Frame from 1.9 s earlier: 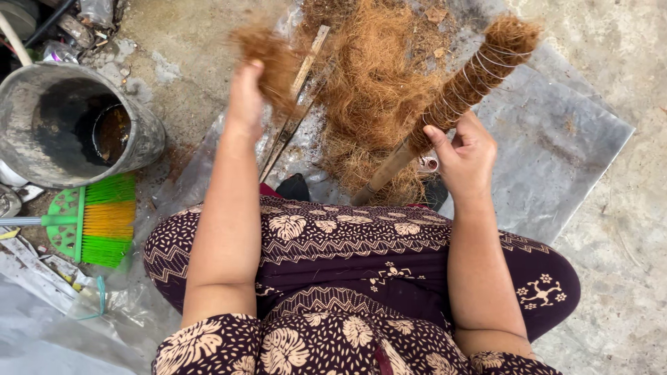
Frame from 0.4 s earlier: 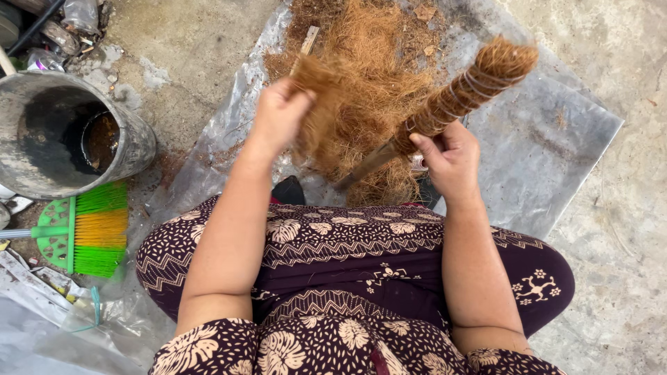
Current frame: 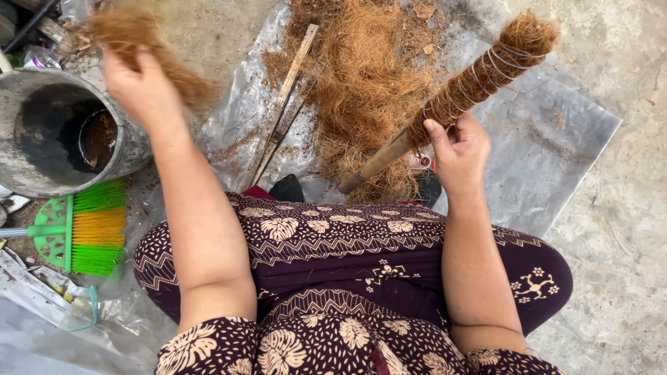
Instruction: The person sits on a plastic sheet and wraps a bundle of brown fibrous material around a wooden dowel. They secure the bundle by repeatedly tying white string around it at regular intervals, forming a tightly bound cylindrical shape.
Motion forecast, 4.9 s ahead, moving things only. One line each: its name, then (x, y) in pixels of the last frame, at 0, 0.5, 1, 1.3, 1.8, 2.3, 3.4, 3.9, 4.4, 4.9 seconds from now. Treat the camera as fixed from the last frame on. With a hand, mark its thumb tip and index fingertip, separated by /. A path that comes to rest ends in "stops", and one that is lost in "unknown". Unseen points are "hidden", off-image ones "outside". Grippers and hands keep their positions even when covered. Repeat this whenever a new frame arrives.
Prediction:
fiber-wrapped wooden stick: (453, 104) (451, 100) (421, 112) (431, 114) (428, 114) (424, 116) (421, 114) (421, 111) (429, 99) (427, 102)
handful of brown coconut fiber: (151, 50) (279, 68) (372, 104) (365, 97) (378, 107) (381, 110) (374, 109) (366, 114) (377, 121) (381, 125)
white string: (471, 85) (469, 83) (426, 105) (439, 107) (436, 108) (426, 114) (429, 104) (432, 99) (442, 79) (438, 84)
left hand: (139, 44)/(134, 35) (268, 73)/(266, 39) (363, 129)/(369, 97) (346, 109)/(351, 88) (364, 130)/(372, 101) (373, 146)/(378, 74) (361, 121)/(363, 108) (344, 111)/(355, 93) (364, 126)/(371, 122) (350, 125)/(372, 130)
right hand: (428, 123)/(437, 121) (426, 119)/(437, 114) (389, 152)/(397, 140) (399, 142)/(408, 132) (396, 148)/(401, 137) (390, 157)/(393, 146) (394, 146)/(396, 127) (398, 142)/(404, 130) (419, 125)/(421, 116) (417, 120)/(420, 110)

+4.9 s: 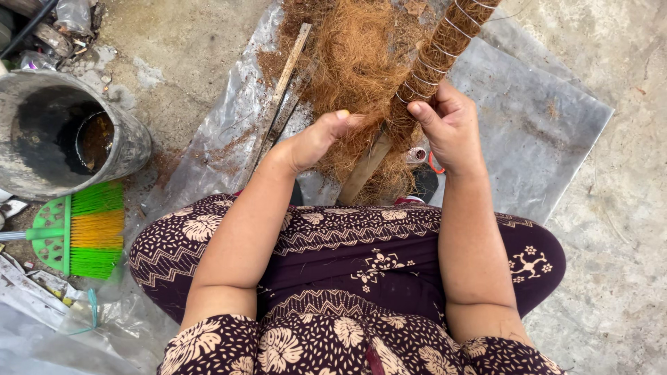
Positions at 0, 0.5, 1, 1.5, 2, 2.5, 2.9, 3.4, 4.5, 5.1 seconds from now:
fiber-wrapped wooden stick: (419, 86) (408, 83) (399, 79) (389, 78) (351, 72) (342, 71) (373, 80) (386, 83) (417, 74) (427, 69)
handful of brown coconut fiber: (375, 115) (387, 133) (379, 128) (374, 126) (356, 118) (352, 120) (363, 133) (365, 128) (377, 126) (386, 116)
white string: (429, 68) (419, 62) (408, 55) (399, 56) (351, 52) (352, 78) (374, 69) (392, 71) (418, 63) (430, 56)
left hand: (344, 115)/(366, 120) (374, 137)/(389, 127) (386, 137)/(390, 116) (383, 132)/(384, 114) (366, 104)/(367, 91) (356, 100)/(357, 88) (349, 116)/(365, 86) (371, 145)/(370, 87) (380, 158)/(375, 110) (367, 135)/(362, 128)
right hand: (410, 105)/(413, 96) (405, 106)/(402, 92) (390, 97)/(399, 97) (388, 101)/(404, 85) (409, 99)/(405, 76) (375, 119)/(383, 97) (361, 124)/(365, 114) (371, 123)/(375, 109) (389, 100)/(397, 84) (402, 89)/(413, 83)

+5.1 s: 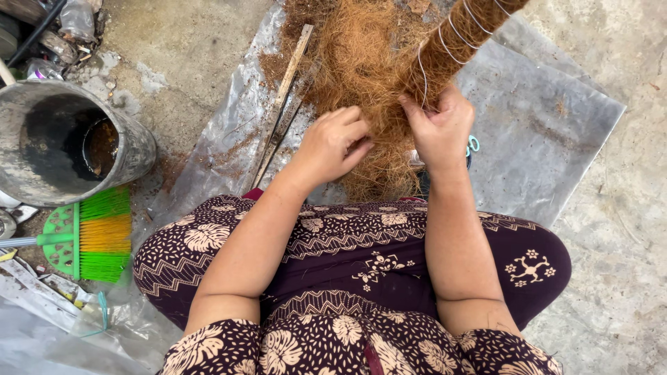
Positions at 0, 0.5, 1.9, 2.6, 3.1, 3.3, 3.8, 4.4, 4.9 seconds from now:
fiber-wrapped wooden stick: (429, 76) (413, 83) (399, 86) (397, 89) (395, 90) (394, 90) (392, 88) (390, 84) (397, 82)
handful of brown coconut fiber: (388, 123) (374, 120) (372, 134) (373, 144) stops
white string: (432, 63) (416, 65) (404, 65) (402, 67) (400, 66) (398, 66) (397, 64) (392, 61) (399, 61)
left hand: (369, 143)/(364, 136) (349, 124)/(347, 111) (365, 119)/(380, 121) (357, 118)/(385, 123) (355, 112)/(380, 115) (354, 110)/(378, 111) (353, 110)/(369, 121) (363, 140)/(357, 110) (369, 131)/(362, 98)
right hand: (404, 97)/(415, 90) (391, 106)/(402, 95) (380, 120)/(383, 101) (378, 135)/(385, 94) (377, 123)/(378, 123) (377, 121)/(377, 120) (376, 119)/(377, 122) (371, 116)/(404, 117) (374, 115)/(392, 127)

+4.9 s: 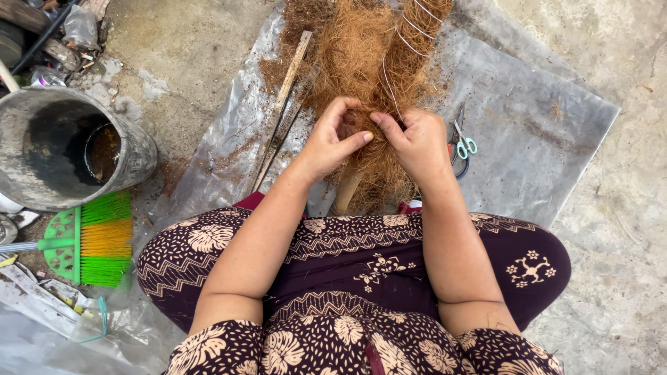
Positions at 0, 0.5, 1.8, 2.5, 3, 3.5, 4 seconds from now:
fiber-wrapped wooden stick: (397, 85) (397, 86) (391, 81) (438, 79) (445, 72) (457, 85) (455, 86)
handful of brown coconut fiber: (375, 146) (381, 158) (370, 137) (389, 127) (386, 125) (383, 148) (384, 154)
white string: (399, 65) (397, 67) (380, 94) (438, 92) (441, 75) (454, 89) (455, 88)
left hand: (370, 134)/(363, 102) (385, 137)/(361, 91) (381, 129)/(353, 94) (404, 135)/(387, 90) (395, 143)/(398, 94) (375, 158)/(408, 149) (391, 142)/(412, 123)
right hand: (375, 118)/(393, 130) (371, 125)/(394, 144) (416, 155)/(398, 164) (443, 113)/(460, 130) (423, 110)/(427, 128) (418, 134)/(407, 125) (421, 115)/(439, 136)

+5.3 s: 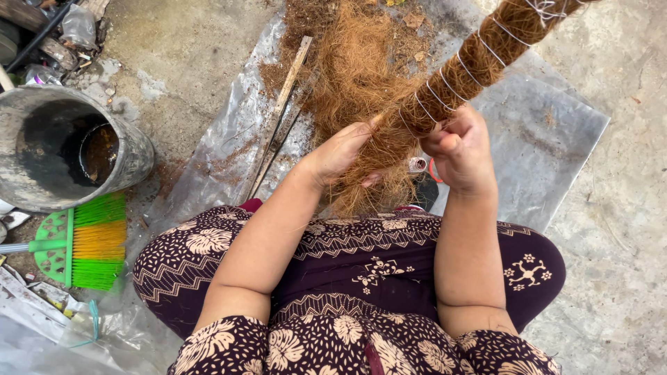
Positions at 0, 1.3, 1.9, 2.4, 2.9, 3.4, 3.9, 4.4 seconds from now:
fiber-wrapped wooden stick: (443, 92) (437, 95) (432, 91) (413, 94) (439, 95) (439, 103) (427, 97) (434, 92)
handful of brown coconut fiber: (377, 156) (384, 156) (386, 156) (372, 151) (377, 164) (375, 173) (373, 168) (380, 132)
white string: (443, 96) (439, 93) (432, 95) (408, 99) (433, 101) (434, 107) (427, 101) (450, 75)
left hand: (377, 122)/(399, 139) (390, 132)/(402, 141) (395, 131)/(401, 130) (392, 131)/(390, 130) (377, 137)/(389, 166) (381, 145)/(389, 185) (367, 119)/(387, 127) (361, 139)/(348, 71)
right hand: (453, 146)/(430, 116) (409, 132)/(417, 134) (425, 133)/(438, 125) (375, 157)/(387, 168) (415, 149)/(413, 136) (396, 161)/(389, 141) (390, 150)/(391, 132) (414, 105)/(422, 91)

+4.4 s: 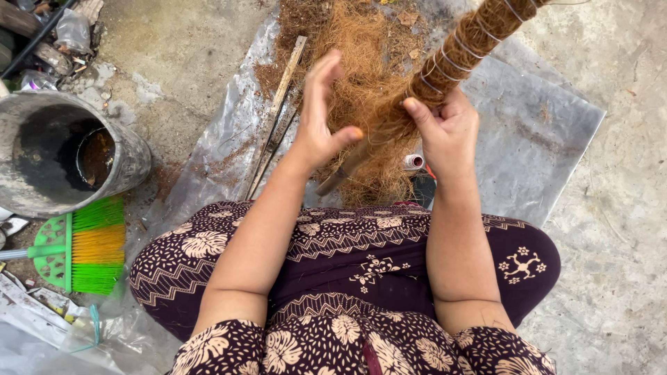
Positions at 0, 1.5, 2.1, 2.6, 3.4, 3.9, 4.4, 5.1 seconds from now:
fiber-wrapped wooden stick: (427, 89) (424, 87) (421, 89) (411, 93) (395, 94) (399, 90) (394, 93) (391, 100)
handful of brown coconut fiber: (375, 130) (381, 142) (386, 138) (380, 152) (372, 149) (372, 149) (370, 154) (362, 168)
white string: (443, 71) (433, 73) (432, 70) (421, 79) (403, 77) (398, 94) (399, 86) (393, 95)
left hand: (356, 137)/(341, 69) (357, 119)/(362, 101) (411, 159)/(381, 111) (370, 125)/(393, 133) (357, 109)/(376, 122) (353, 114)/(383, 138) (348, 120)/(384, 147) (336, 129)/(381, 164)
right hand: (408, 102)/(416, 88) (401, 101)/(408, 106) (397, 106)/(400, 103) (393, 121)/(394, 104) (423, 106)/(431, 103) (392, 142)/(411, 156) (404, 117)/(421, 134) (394, 146)/(369, 143)

